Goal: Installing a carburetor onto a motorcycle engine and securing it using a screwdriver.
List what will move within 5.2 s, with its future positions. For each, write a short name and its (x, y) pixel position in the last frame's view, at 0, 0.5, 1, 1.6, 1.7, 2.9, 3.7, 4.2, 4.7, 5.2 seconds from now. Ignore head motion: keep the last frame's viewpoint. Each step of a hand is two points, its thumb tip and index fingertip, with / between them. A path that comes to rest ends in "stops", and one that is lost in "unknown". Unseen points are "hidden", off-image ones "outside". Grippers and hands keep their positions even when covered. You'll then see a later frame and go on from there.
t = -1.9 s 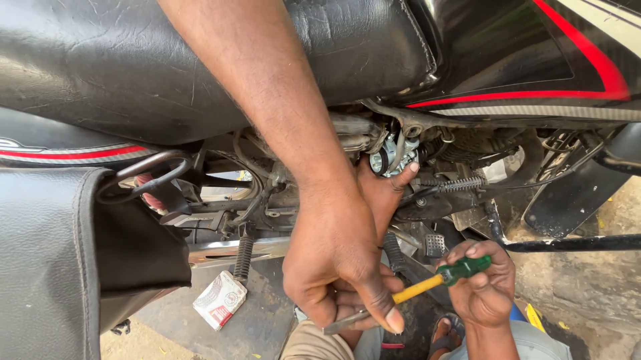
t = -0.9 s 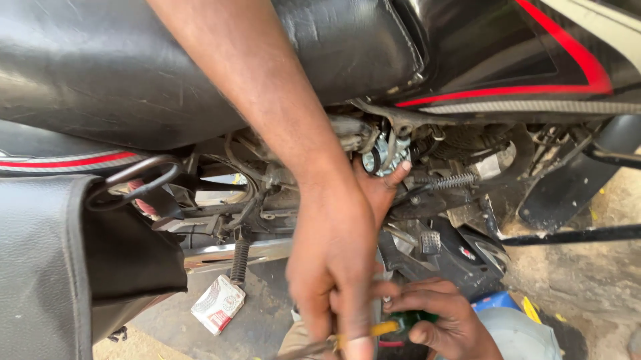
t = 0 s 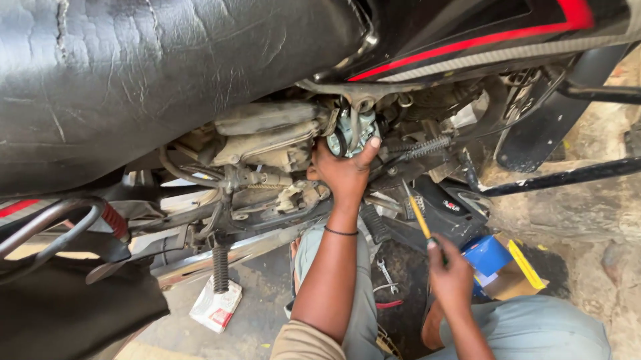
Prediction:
screwdriver with green handle and yellow shaft: (425, 229) (398, 240) (358, 209) (358, 202) (364, 199) (434, 203) (430, 158) (436, 157) (434, 156) (424, 168)
silver metal carburetor: (353, 132) (355, 136) (357, 136) (357, 133) (358, 135) (356, 135) (359, 139) (354, 152) (356, 150) (361, 142)
left hand: (379, 140)/(336, 130) (381, 141)/(335, 129) (379, 144)/(337, 139) (380, 144)/(335, 139) (381, 142)/(335, 138) (366, 130)/(343, 134) (368, 135)/(347, 133) (359, 148)/(330, 148) (359, 145)/(337, 145) (361, 139)/(337, 139)
right hand: (433, 246)/(437, 236) (410, 274)/(413, 246) (362, 244)/(364, 217) (365, 236)/(367, 209) (374, 232)/(374, 206) (467, 236)/(461, 208) (457, 177)/(449, 157) (460, 173)/(452, 158) (459, 172)/(448, 157) (438, 189)/(438, 169)

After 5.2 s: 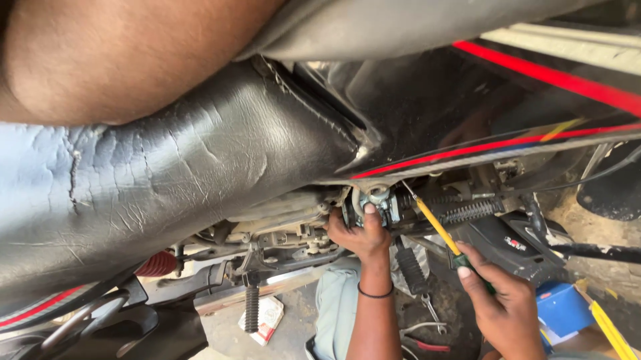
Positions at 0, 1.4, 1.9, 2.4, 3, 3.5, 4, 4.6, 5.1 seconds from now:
screwdriver with green handle and yellow shaft: (448, 240) (460, 231) (457, 234) (436, 256) (423, 266) (418, 255) (398, 270) (410, 260) (433, 260)
silver metal carburetor: (373, 206) (370, 213) (369, 213) (376, 209) (370, 208) (356, 210) (362, 210) (364, 190) (360, 189)
left hand: (370, 208)/(349, 197) (369, 210)/(353, 207) (370, 213)/(349, 208) (371, 203)/(339, 176) (378, 172)/(350, 157) (318, 186)/(304, 177) (376, 165)/(353, 158) (377, 194)/(344, 190) (374, 200)/(342, 197)
right hand: (463, 271)/(466, 244) (484, 259)/(477, 234) (477, 264)/(472, 242) (445, 291)/(451, 270) (434, 305)/(430, 277) (413, 287)/(414, 269) (401, 289)/(387, 311) (403, 289)/(396, 275) (434, 291)/(426, 282)

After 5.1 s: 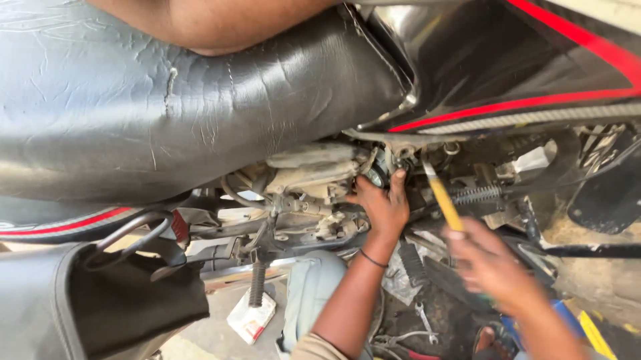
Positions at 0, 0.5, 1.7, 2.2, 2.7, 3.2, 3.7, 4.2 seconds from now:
screwdriver with green handle and yellow shaft: (453, 218) (396, 234) (412, 211) (425, 231) (432, 214) (417, 218) (437, 221) (452, 235)
left hand: (402, 173)/(370, 174) (402, 180)/(367, 170) (391, 177)/(374, 177) (383, 170)/(378, 172) (371, 161)/(363, 159) (374, 180)/(366, 170) (355, 175)/(357, 163) (363, 186)/(365, 177)
right hand: (453, 242)/(445, 239) (399, 255)/(391, 252) (423, 226)/(421, 213) (437, 241)/(440, 230) (433, 213)/(430, 202) (422, 227)/(429, 217) (398, 194)/(400, 192) (421, 223)/(429, 213)

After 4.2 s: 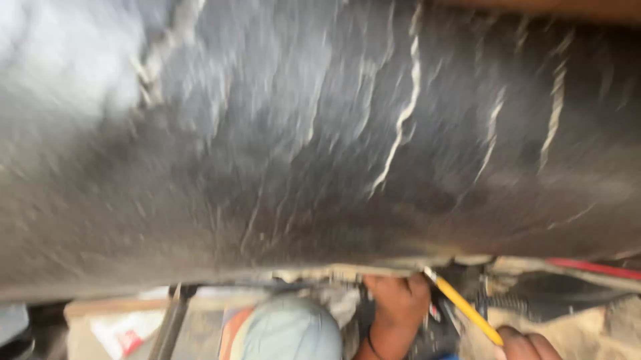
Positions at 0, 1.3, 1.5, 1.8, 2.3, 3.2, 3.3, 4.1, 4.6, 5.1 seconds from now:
screwdriver with green handle and yellow shaft: (488, 330) outside outside outside stops
silver metal carburetor: hidden (467, 215) (478, 214) (557, 257) (527, 231) (517, 225) (508, 223) (507, 214) (507, 208) (497, 210)
left hand: (411, 256)/(415, 243) (440, 241)/(434, 233) (462, 248)/(430, 227) (532, 296)/(520, 271) (533, 234)/(547, 203) (533, 244)/(535, 227) (531, 244)/(531, 222) (522, 226)/(497, 195) (488, 278)/(474, 250) (471, 224)/(467, 233)
right hand: (449, 303)/(458, 291) outside outside (386, 347)/(384, 336) (465, 223)/(481, 210) (485, 215)/(475, 195) (468, 215)/(458, 193) (448, 205)/(444, 191) (566, 227)/(561, 193) (519, 206)/(514, 203)

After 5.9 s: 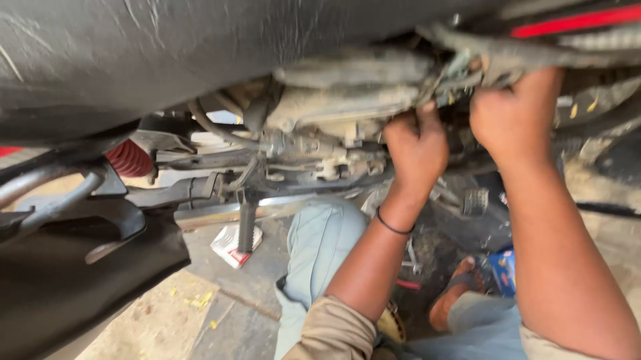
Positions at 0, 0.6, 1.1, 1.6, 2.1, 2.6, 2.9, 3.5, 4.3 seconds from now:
screwdriver with green handle and yellow shaft: (374, 276) (374, 276) (361, 264) (397, 279) (469, 180) (402, 185) (367, 178) (353, 175) (417, 160)
silver metal carburetor: (456, 80) (446, 82) (439, 84) (451, 62) (435, 69) (427, 63) (430, 53) (434, 53) (441, 62)
left hand: (428, 96)/(435, 112) (422, 118)/(423, 141) (438, 114)/(425, 120) (448, 114)/(420, 100) (458, 130)/(411, 110) (439, 136)/(403, 108) (418, 135)/(392, 97) (416, 133)/(387, 109) (421, 115)/(416, 102)
right hand: (492, 76)/(483, 58) (422, 270)/(419, 276) (373, 268)/(367, 261) (410, 285)/(392, 277) (472, 200)/(467, 171) (411, 201)/(397, 178) (379, 193)/(361, 180) (373, 177)/(354, 170) (424, 177)/(420, 154)

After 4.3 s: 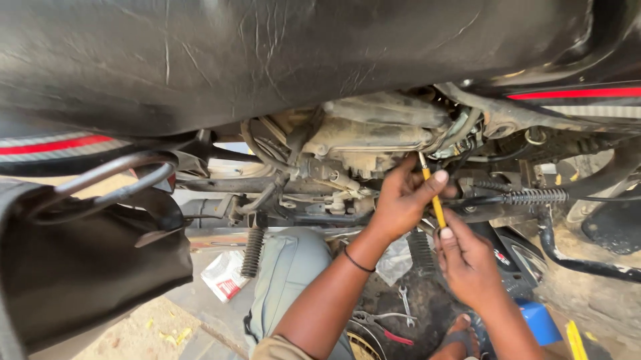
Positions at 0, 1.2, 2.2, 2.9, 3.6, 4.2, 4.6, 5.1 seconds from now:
screwdriver with green handle and yellow shaft: (441, 218) (458, 233) (604, 241) (478, 270) (478, 292) (537, 214) (528, 215) (533, 213)
silver metal carburetor: (463, 134) (462, 144) (439, 139) (445, 142) (451, 142) stops
left hand: (444, 178)/(437, 164) (450, 160)/(437, 174) (454, 146)/(450, 174) (466, 149)/(460, 170) (455, 164)/(435, 165) (529, 149)/(527, 144) (524, 148)/(520, 151) (521, 150)/(521, 157)
right hand: (442, 233)/(437, 210) (450, 252)/(442, 223) (517, 269)/(512, 213) (458, 285)/(455, 260) (481, 314)/(472, 293) (535, 237)/(526, 214) (537, 234)/(523, 214) (524, 238)/(537, 208)

